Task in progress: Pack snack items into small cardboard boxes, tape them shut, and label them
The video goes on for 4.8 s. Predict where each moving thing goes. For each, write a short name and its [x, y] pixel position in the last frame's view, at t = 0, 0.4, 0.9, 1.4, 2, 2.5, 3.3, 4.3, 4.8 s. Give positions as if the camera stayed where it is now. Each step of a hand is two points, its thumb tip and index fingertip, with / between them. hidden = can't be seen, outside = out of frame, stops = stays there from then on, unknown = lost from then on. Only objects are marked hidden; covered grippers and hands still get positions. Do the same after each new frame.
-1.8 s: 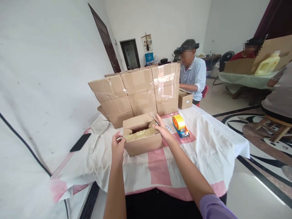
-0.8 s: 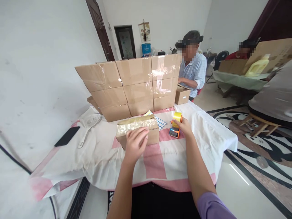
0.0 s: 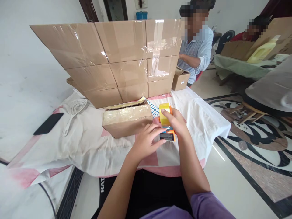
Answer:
orange and blue tape dispenser with yellow roll: [166, 122] [162, 124] [161, 124] [163, 123] [163, 119] [166, 117] [171, 117] [164, 124] [168, 117]
left hand: [164, 140]/[167, 131] [160, 134]/[164, 132] [162, 138]/[163, 139] [162, 139]/[163, 142] [159, 132]/[156, 145] [162, 140]/[163, 149] [161, 141]/[161, 150] [157, 143]/[156, 152] [157, 139]/[157, 148]
right hand: [161, 109]/[163, 115] [157, 111]/[158, 116] [158, 110]/[159, 118] [164, 105]/[162, 115] [170, 106]/[162, 110] [179, 104]/[171, 111] [172, 104]/[171, 111] [171, 105]/[165, 112] [166, 110]/[167, 110]

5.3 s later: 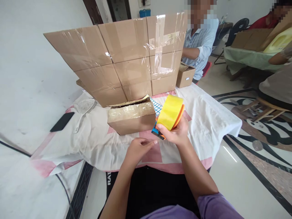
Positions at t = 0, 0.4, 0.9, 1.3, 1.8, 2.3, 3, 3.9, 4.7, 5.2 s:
orange and blue tape dispenser with yellow roll: [169, 117] [170, 116] [166, 120] [165, 122] [164, 122] [163, 124] [164, 124] [164, 125] [171, 123] [171, 125]
left hand: [157, 141]/[152, 149] [143, 143]/[142, 136] [156, 145]/[156, 147] [156, 143]/[155, 147] [155, 140]/[155, 143] [157, 144]/[155, 145] [158, 145]/[155, 147] [154, 142]/[158, 148] [159, 135]/[160, 143] [167, 139]/[166, 146]
right hand: [155, 126]/[162, 121] [166, 114]/[170, 111] [167, 109]/[165, 111] [169, 108]/[165, 111] [168, 108]/[165, 111] [167, 108]/[163, 112] [169, 109]/[164, 112] [168, 109]/[165, 113] [177, 109]/[174, 112] [177, 109]/[172, 113]

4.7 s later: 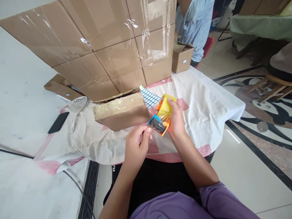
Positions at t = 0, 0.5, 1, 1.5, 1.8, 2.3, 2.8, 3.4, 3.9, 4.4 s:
orange and blue tape dispenser with yellow roll: [162, 114] [162, 116] [168, 113] [174, 104] [171, 102] [167, 102] stops
strip of clear tape: hidden hidden [163, 145] [158, 133] [151, 129] [137, 130] [110, 141] [86, 105] [104, 105] [108, 106]
left hand: [148, 129]/[151, 137] [156, 132]/[157, 140] [163, 134]/[164, 140] [157, 128]/[158, 128] [149, 126]/[148, 124] [133, 128]/[135, 124] [109, 127]/[108, 122] [95, 113]/[87, 99] [97, 116]/[94, 104] [101, 118]/[106, 113]
right hand: [168, 97]/[165, 101] [168, 97]/[163, 102] [177, 95]/[170, 100] [181, 93]/[174, 94] [169, 93]/[170, 92] [139, 123]/[141, 121] [115, 136]/[122, 144] [82, 105]/[91, 105] [107, 103]/[108, 105] [112, 105]/[112, 106]

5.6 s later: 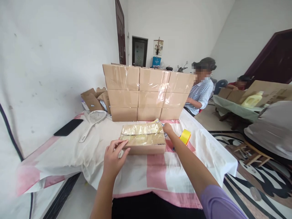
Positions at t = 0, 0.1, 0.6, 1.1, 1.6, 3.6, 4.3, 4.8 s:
small cardboard box: [143, 139] [144, 139] [140, 132] [138, 126] [138, 126] [138, 126] [140, 128] [138, 131]
sheet of blue-bordered labels: [163, 129] [160, 123] [173, 126] [159, 152] [158, 153] [166, 128] stops
small blue-bordered label: hidden hidden hidden hidden hidden [153, 131] [172, 120] [153, 131]
left hand: [127, 147]/[128, 140] [128, 147]/[129, 140] [129, 135]/[130, 130] [163, 139]/[166, 132] [162, 148]/[163, 140] [152, 130]/[152, 129] [142, 131]/[142, 117] [136, 136]/[141, 121]
right hand: [161, 124]/[163, 124] [163, 122]/[164, 123] [180, 122]/[176, 122] [165, 142]/[159, 144] [169, 143]/[163, 149] unknown

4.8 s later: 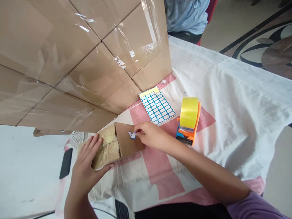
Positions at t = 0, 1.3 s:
small cardboard box: [115, 145] [92, 153]
right hand: [139, 134]/[134, 137] [134, 168]/[135, 102]

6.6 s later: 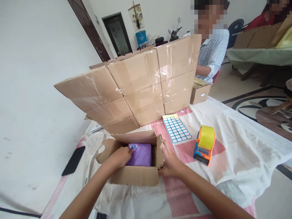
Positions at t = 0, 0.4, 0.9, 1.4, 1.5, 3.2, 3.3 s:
small cardboard box: [133, 163] [138, 163] [139, 164] [139, 158] [143, 158] [146, 151] [146, 150]
left hand: [134, 147]/[132, 155] [96, 186]/[89, 176] [120, 167]/[130, 160] [102, 170]/[97, 155] [126, 180]/[124, 159] [149, 163]/[148, 150] [152, 172]/[156, 166]
right hand: [154, 172]/[156, 139] [162, 167]/[159, 143] [162, 167]/[158, 143] [162, 168]/[159, 149] [162, 168]/[159, 150] [204, 145]/[203, 140] [201, 145]/[199, 143]

